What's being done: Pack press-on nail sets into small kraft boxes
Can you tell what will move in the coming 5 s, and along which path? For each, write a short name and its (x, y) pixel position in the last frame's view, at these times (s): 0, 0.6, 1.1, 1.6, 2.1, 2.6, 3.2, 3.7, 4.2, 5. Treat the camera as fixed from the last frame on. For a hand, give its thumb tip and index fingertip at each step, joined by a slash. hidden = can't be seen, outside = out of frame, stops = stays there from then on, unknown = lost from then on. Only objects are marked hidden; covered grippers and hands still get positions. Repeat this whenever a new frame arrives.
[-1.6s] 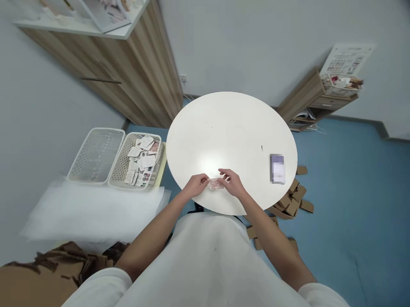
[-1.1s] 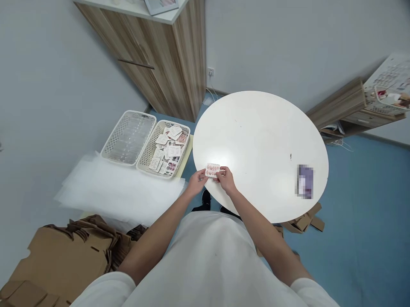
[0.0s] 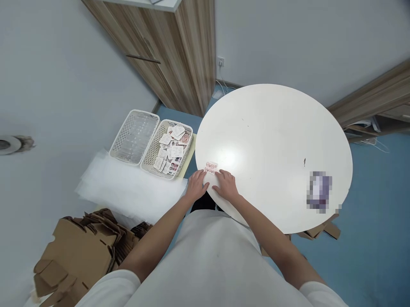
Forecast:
white card of pink press-on nails: (211, 167) (206, 154) stops
clear hinged plastic case: hidden hidden hidden hidden hidden hidden hidden (143, 141) (144, 140) (115, 157)
left hand: (208, 183)/(207, 173) (203, 171)/(204, 162) (202, 169)/(203, 160) (204, 172)/(205, 162) (198, 194)/(197, 184) (156, 202)/(155, 189) (135, 177)/(135, 167) (141, 147)/(140, 138) (142, 145)/(141, 138) (112, 161)/(105, 155)
right hand: (213, 186)/(215, 173) (204, 175)/(208, 164) (204, 171)/(208, 161) (207, 175)/(209, 163) (211, 192)/(208, 181) (168, 187)/(165, 180) (150, 159)/(149, 152) (147, 144)/(150, 142) (145, 145)/(149, 143) (119, 155)/(124, 152)

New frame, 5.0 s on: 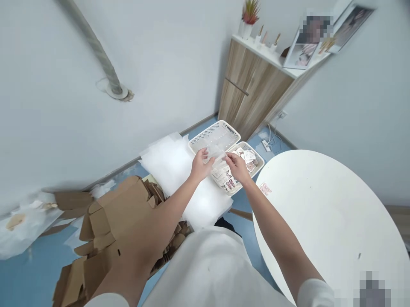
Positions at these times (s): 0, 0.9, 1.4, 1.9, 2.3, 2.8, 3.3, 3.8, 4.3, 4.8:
clear hinged plastic case: (217, 156) (287, 246) (328, 278) (341, 283) (350, 284) (336, 278) (345, 285) (354, 293) (362, 298) (363, 297)
left hand: (214, 158)/(207, 148) (280, 248)/(272, 233) (330, 274)/(318, 252) (337, 292)/(331, 278) (355, 298)/(350, 285) (337, 273)/(326, 263) (336, 299)/(339, 259) (343, 300)/(349, 274) outside/(354, 281) (353, 300)/(346, 277)
right hand: (226, 158)/(223, 155) (310, 249)/(298, 236) (338, 288)/(331, 275) (347, 293)/(342, 286) (347, 293)/(345, 283) (352, 296)/(351, 280) outside/(352, 292) outside/(370, 292) outside/(375, 297) outside/(375, 296)

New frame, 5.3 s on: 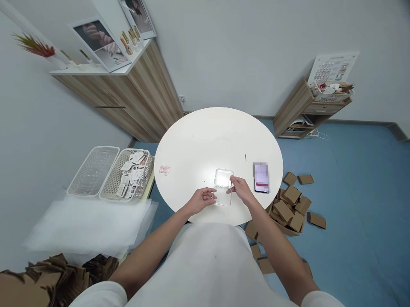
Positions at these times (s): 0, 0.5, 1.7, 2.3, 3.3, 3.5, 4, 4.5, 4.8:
clear hinged plastic case: (223, 188) (219, 186) (183, 179) (201, 174) (213, 173) stops
left hand: (216, 202)/(216, 193) (214, 200)/(214, 191) (176, 189)/(179, 179) (194, 184)/(197, 175) (200, 191)/(201, 182) (175, 187)/(178, 181) (163, 177)/(163, 164) (163, 176)/(164, 165) (164, 179)/(165, 167)
right hand: (232, 176)/(228, 185) (231, 185)/(226, 186) (184, 191)/(190, 181) (200, 186)/(209, 177) (215, 188)/(222, 178) (200, 189)/(204, 179) (171, 178)/(174, 167) (170, 177)/(172, 167) (170, 181)/(173, 169)

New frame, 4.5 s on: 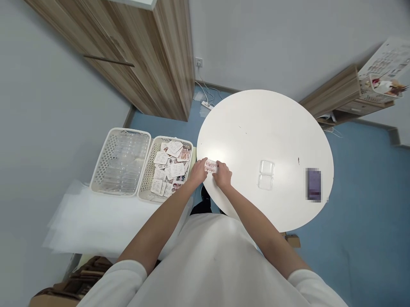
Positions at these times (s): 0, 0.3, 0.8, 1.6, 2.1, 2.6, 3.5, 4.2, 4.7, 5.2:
white card of pink press-on nails: (211, 166) (213, 171) (244, 181) (264, 181) (263, 180) (266, 180) (259, 205) (247, 242) (256, 245) (277, 229)
clear hinged plastic case: (266, 175) (266, 175) (266, 175) (266, 175) (266, 175) (266, 174) (259, 199) (248, 235) (256, 242) (276, 228)
left hand: (206, 172)/(207, 159) (210, 176)/(210, 163) (240, 188)/(238, 173) (261, 189)/(261, 177) (258, 187)/(258, 174) (262, 188)/(256, 173) (255, 202)/(249, 199) (238, 238)/(240, 229) (247, 239)/(248, 228) (267, 228)/(265, 218)
right hand: (215, 174)/(216, 162) (216, 179)/(218, 164) (246, 191)/(250, 173) (266, 190)/(266, 176) (265, 189)/(266, 175) (267, 190)/(272, 174) (266, 210)/(265, 197) (262, 235)/(256, 220) (271, 244)/(265, 229) (293, 241)/(283, 219)

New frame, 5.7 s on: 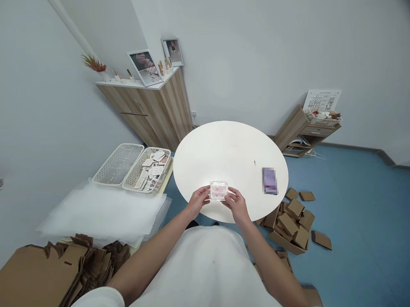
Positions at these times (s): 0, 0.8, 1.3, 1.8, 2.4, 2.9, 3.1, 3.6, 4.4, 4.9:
white card of pink press-on nails: (218, 190) (204, 185) (181, 172) (183, 165) stops
clear hinged plastic case: (218, 190) (204, 186) (181, 172) (183, 165) stops
left hand: (210, 190)/(212, 187) (200, 192)/(198, 186) (179, 176)/(177, 171) (180, 170)/(179, 165) (180, 180)/(174, 172) (157, 199)/(156, 193) (144, 205)/(144, 200) (127, 210)/(128, 206) (131, 205)/(130, 209) (120, 209)/(127, 208)
right hand: (226, 196)/(228, 189) (209, 190)/(212, 185) (184, 177)/(188, 171) (183, 170)/(188, 166) (186, 177)/(194, 170) (175, 187)/(176, 183) (156, 191)/(158, 188) (131, 202)/(135, 200) (134, 208)/(130, 203) (126, 209)/(124, 203)

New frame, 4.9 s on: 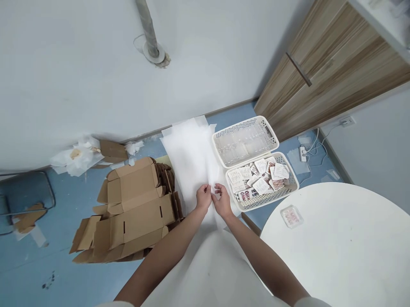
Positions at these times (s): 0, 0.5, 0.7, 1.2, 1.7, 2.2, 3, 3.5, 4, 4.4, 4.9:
white foam wrapping sheet: (200, 174) (203, 180) (202, 184) (222, 198) (271, 233) (294, 274) (289, 265) stops
left hand: (210, 187)/(213, 189) (208, 193)/(207, 188) (209, 198)/(208, 192) (218, 211)/(213, 199) (260, 244)/(253, 224) (287, 279)/(293, 264) (284, 285)/(294, 275) (284, 292)/(296, 282) (287, 295)/(297, 283) (284, 237)/(287, 219) (281, 218)/(285, 210)
right hand: (214, 195)/(215, 184) (215, 196)/(213, 195) (217, 198)/(213, 196) (245, 221)/(238, 209) (306, 289)/(305, 270) outside outside unknown

